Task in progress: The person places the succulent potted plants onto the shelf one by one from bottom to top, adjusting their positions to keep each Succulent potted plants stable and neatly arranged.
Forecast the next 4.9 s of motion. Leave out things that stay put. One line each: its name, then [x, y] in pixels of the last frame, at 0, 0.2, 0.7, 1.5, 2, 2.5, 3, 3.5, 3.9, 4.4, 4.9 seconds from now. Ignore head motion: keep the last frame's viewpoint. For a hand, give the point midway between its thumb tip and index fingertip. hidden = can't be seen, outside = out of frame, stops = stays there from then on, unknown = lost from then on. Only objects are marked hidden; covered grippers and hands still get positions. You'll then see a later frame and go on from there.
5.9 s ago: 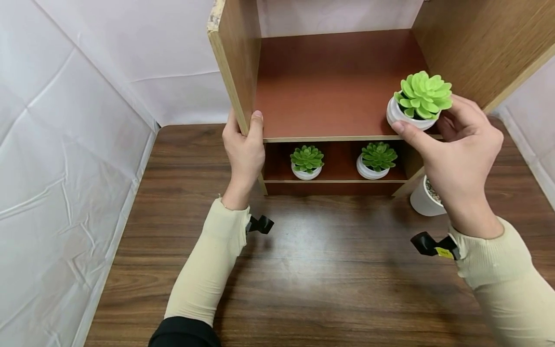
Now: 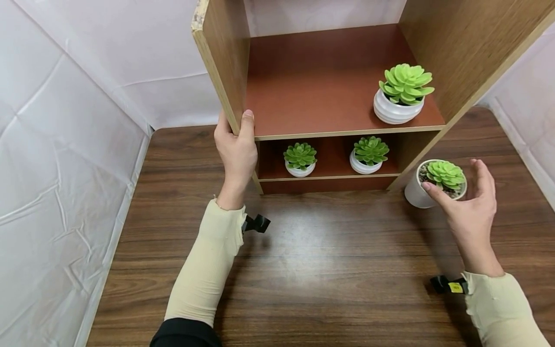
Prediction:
right hand: [446, 172] [445, 174] [439, 180] [439, 179] [435, 181] [435, 184] [433, 184] stops

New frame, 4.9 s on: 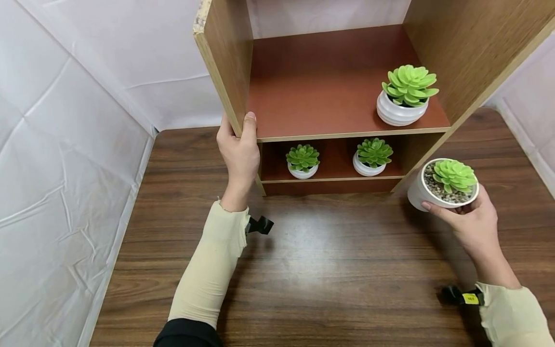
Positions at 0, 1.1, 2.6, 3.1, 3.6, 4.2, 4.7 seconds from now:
succulent in tall white pot with pebbles: [444, 184] [448, 188] [420, 189] [409, 184] [392, 177] [384, 167] [381, 162]
right hand: [435, 189] [440, 195] [413, 196] [401, 190] [384, 185] [376, 175] [372, 172]

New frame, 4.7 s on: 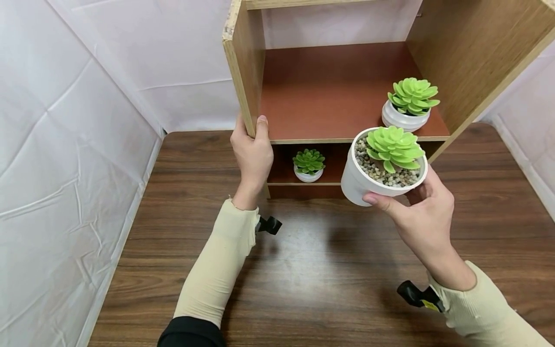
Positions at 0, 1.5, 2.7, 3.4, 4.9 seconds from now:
succulent in tall white pot with pebbles: [385, 166] [371, 145] [363, 122] [352, 112] [326, 92]
right hand: [377, 174] [363, 155] [353, 135] [344, 123] [320, 102]

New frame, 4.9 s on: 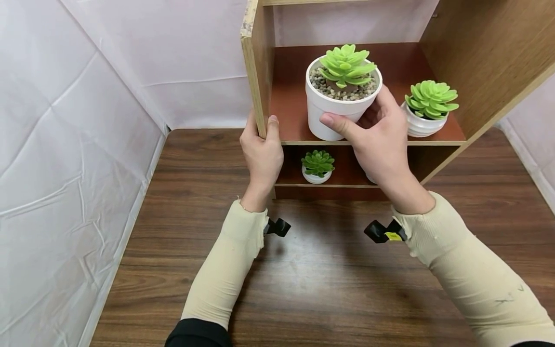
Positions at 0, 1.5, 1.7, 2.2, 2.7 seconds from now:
succulent in tall white pot with pebbles: [342, 93] [329, 94] stops
right hand: [335, 102] [326, 103] [326, 103] [327, 104] [337, 114]

